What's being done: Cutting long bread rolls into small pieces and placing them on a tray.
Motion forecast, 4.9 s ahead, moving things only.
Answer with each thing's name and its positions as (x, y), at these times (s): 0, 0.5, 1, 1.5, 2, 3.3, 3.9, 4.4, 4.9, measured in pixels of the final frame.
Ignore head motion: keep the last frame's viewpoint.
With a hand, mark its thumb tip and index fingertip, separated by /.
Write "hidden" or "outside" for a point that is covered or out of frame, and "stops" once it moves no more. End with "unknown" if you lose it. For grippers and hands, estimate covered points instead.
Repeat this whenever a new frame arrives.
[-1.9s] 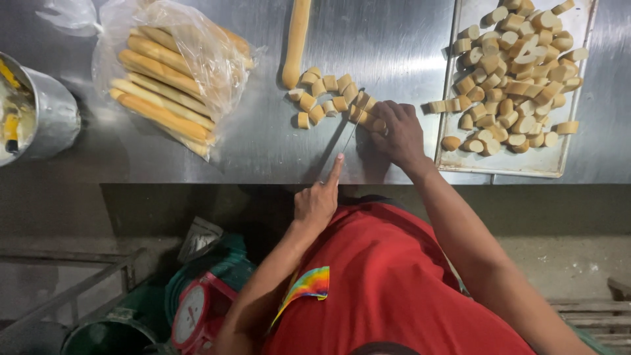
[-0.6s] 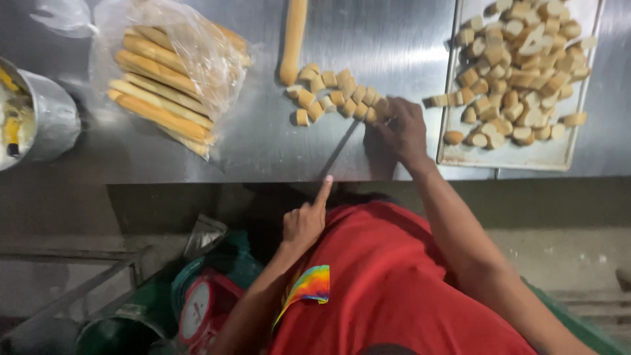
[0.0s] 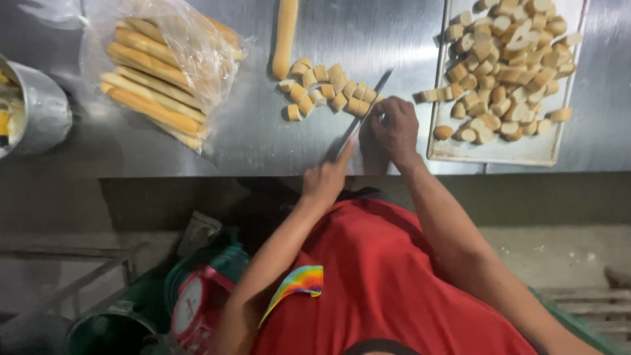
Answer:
long knife with wooden handle: (355, 128) (276, 155) (258, 159) (254, 166) (250, 165) (255, 165) (267, 148) (193, 155) (169, 200)
long bread roll: (286, 32) (286, 32) (286, 32) (286, 32) (286, 32) (286, 32) (328, 66) (342, 106) (342, 106)
clear plastic bag of bread rolls: (166, 74) (166, 74) (166, 74) (166, 74) (166, 74) (166, 74) (166, 74) (166, 74) (181, 82)
handful of bread pieces: (359, 99) (367, 107) (502, 105) hidden hidden hidden hidden hidden hidden
handful of bread pieces: (305, 87) (305, 87) (305, 87) (311, 110) (326, 89) (490, 5) hidden hidden hidden
left hand: (339, 165)/(349, 135) (283, 193)/(274, 166) (267, 192)/(253, 168) (268, 204)/(252, 180) (263, 200)/(247, 176) (268, 201)/(251, 180) (278, 179)/(260, 155) (234, 195)/(209, 184) (207, 219)/(196, 215)
right hand: (376, 116)/(380, 108) (340, 118)/(342, 92) (476, 105)/(500, 81) (292, 137)/(298, 86) (315, 100)/(313, 84) (453, 41)/outside (320, 73)/(310, 60) (240, 99)/(227, 79) (197, 147)/(184, 117)

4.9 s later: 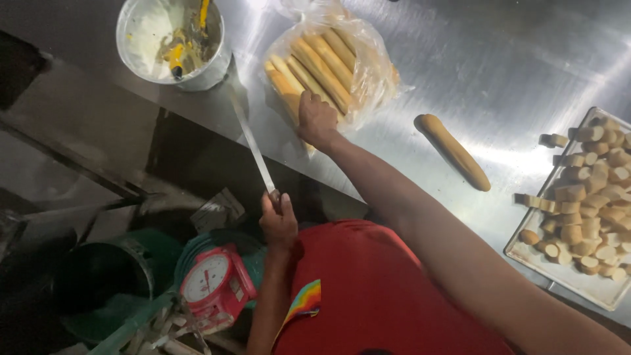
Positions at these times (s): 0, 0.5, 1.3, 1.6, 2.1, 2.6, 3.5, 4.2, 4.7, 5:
long knife with wooden handle: (259, 163) (281, 111) (275, 110) (276, 105) (267, 90) (271, 89) (276, 80) (381, 158) (392, 156) (393, 161)
long bread roll: hidden hidden hidden hidden (308, 99) (314, 106) (414, 78) (438, 159) (450, 157) (457, 165)
clear plastic bag of bread rolls: (330, 74) (330, 81) (328, 80) (331, 83) (328, 85) (330, 87) (334, 83) (339, 83) stops
left hand: (284, 196)/(271, 187) (311, 140)/(293, 133) (313, 146)/(297, 137) (313, 141)/(298, 138) (302, 117)/(294, 111) (308, 120)/(295, 117) (306, 129)/(290, 119) (373, 186)/(376, 163) (383, 190)/(387, 159) (378, 193)/(387, 163)
right hand: (301, 130)/(307, 102) (309, 123)/(314, 105) (294, 111)/(297, 92) (303, 112)/(312, 93) (307, 116)/(316, 97) (307, 120)/(320, 99) (396, 102)/(425, 71) (429, 175)/(447, 142) (427, 154)/(444, 123) (425, 159)/(445, 123)

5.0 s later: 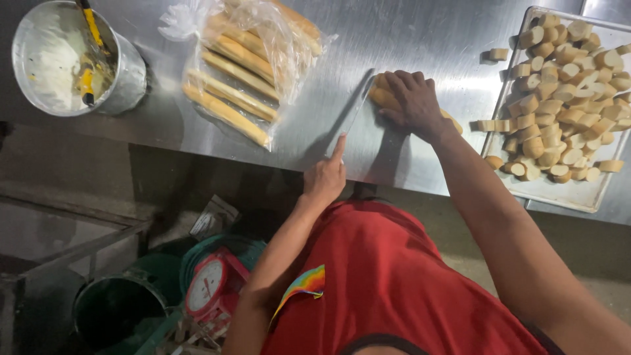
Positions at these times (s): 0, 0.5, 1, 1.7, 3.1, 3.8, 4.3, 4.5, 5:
long knife with wooden handle: (347, 128) (356, 126) (363, 114) (363, 133) (350, 152) (377, 118) (369, 142) (384, 118) (362, 155)
long bread roll: (414, 111) (410, 108) (408, 110) (414, 105) (408, 104) (409, 108) (406, 108) (407, 110) (401, 110)
left hand: (343, 164)/(341, 132) (347, 167)/(352, 132) (352, 157)/(357, 122) (349, 176)/(357, 138) (332, 192)/(342, 162) (361, 155)/(373, 122) (354, 183)/(363, 149) (366, 162)/(379, 127) (346, 195)/(355, 164)
right hand: (380, 115)/(389, 70) (381, 110)/(388, 78) (380, 110)/(387, 85) (396, 112)/(404, 82) (397, 109)/(408, 84) (397, 116)/(412, 86) (396, 120)/(425, 82) (401, 122)/(419, 93) (400, 125)/(431, 90)

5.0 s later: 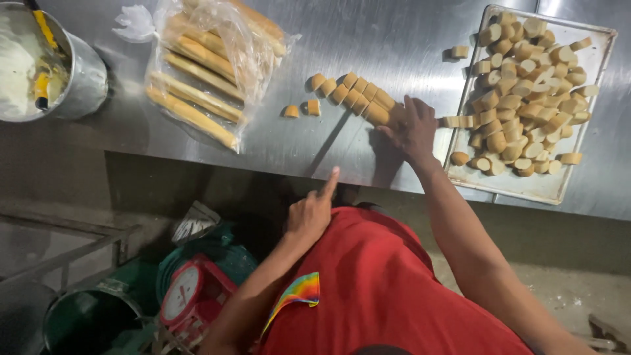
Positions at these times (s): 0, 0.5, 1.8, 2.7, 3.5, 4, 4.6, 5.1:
long knife with wooden handle: (340, 160) (354, 146) (361, 160) (348, 170) (282, 131) (291, 132) (293, 123) (293, 123)
long bread roll: (384, 100) (385, 103) (369, 90) (369, 90) hidden hidden hidden hidden
long bread roll: (380, 115) (381, 118) (359, 104) (359, 104) hidden hidden hidden hidden
handful of bread pieces: hidden hidden (399, 118) (399, 118) (556, 111) hidden hidden hidden
handful of bread pieces: hidden hidden hidden hidden (380, 105) (380, 105) (375, 138) (516, 207)
bread end piece: (291, 111) (291, 111) (291, 111) (291, 111) (291, 111) (291, 111) (314, 140) hidden
small bread piece: (313, 106) (313, 106) (313, 106) (313, 106) (313, 106) (313, 106) (313, 106) (340, 132)
left hand: (326, 199)/(333, 169) (333, 185)/(346, 156) (345, 200)/(356, 170) (333, 206)/(346, 181) (287, 175)/(279, 147) (293, 165)/(288, 143) (314, 151)/(313, 129) (340, 149)/(342, 126)
right hand: (378, 130)/(406, 96) (386, 129)/(400, 106) (414, 127)/(416, 117) (426, 127)/(435, 120) (539, 99)/(567, 85) (376, 132)/(397, 125) (360, 142)/(365, 123) (496, 193)/(516, 189)

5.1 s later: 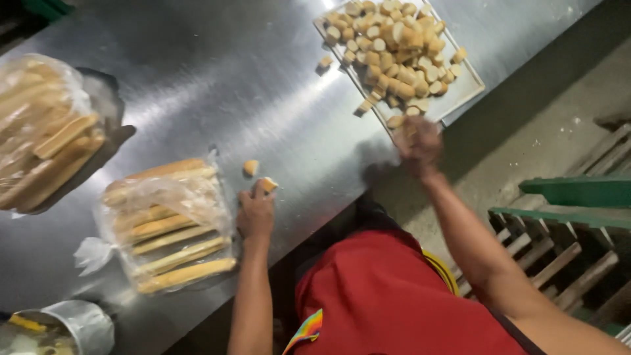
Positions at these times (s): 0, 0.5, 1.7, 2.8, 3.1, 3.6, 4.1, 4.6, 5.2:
handful of bread pieces: (414, 133) (471, 96) hidden hidden hidden hidden hidden hidden hidden
small bread piece: (267, 185) (384, 155) hidden hidden hidden hidden hidden hidden hidden
small bread piece: (324, 63) (324, 63) (324, 63) (332, 81) (339, 81) (354, 84) hidden hidden hidden
small bread piece: outside outside outside (454, 6) (417, 12) (409, 11) hidden hidden hidden
left hand: (274, 198)/(261, 182) (392, 165)/(390, 146) (382, 128)/(377, 113) (341, 95)/(333, 77) (344, 82)/(331, 74) (357, 91)/(352, 79) (368, 81)/(360, 69) (403, 112)/(396, 89) (373, 130)/(365, 124)
right hand: (399, 134)/(406, 120) (460, 98)/(473, 83) (416, 38)/(411, 13) (445, 18)/(448, 7) (413, 17)/(408, 13) (404, 14)/(410, 5) (463, 83)/(471, 72) (439, 114)/(451, 103) (466, 105)/(476, 90)

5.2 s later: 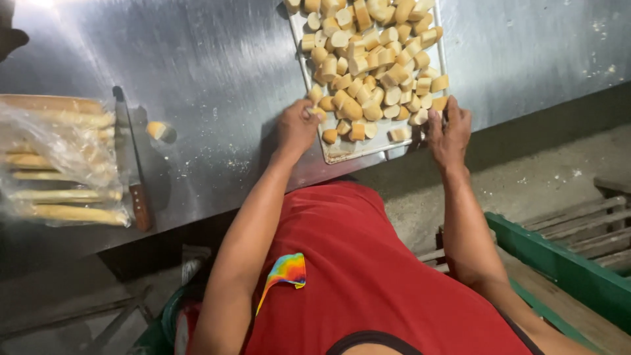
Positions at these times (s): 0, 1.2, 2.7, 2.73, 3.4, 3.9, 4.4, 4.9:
bread end piece: (157, 130) (317, 120) hidden hidden hidden hidden hidden hidden
left hand: (319, 115)/(311, 105) (328, 128)/(324, 112) (312, 103)/(309, 79) (310, 99)/(307, 77) (338, 22)/outside (334, 109)/(323, 91) (370, 162)/(370, 149) (388, 159)/(390, 152)
right hand: (431, 112)/(450, 96) (378, 90)/(390, 65) outside outside (463, 69)/(467, 54) (428, 130)/(448, 123) (395, 138)/(406, 130) (414, 140)/(428, 127)

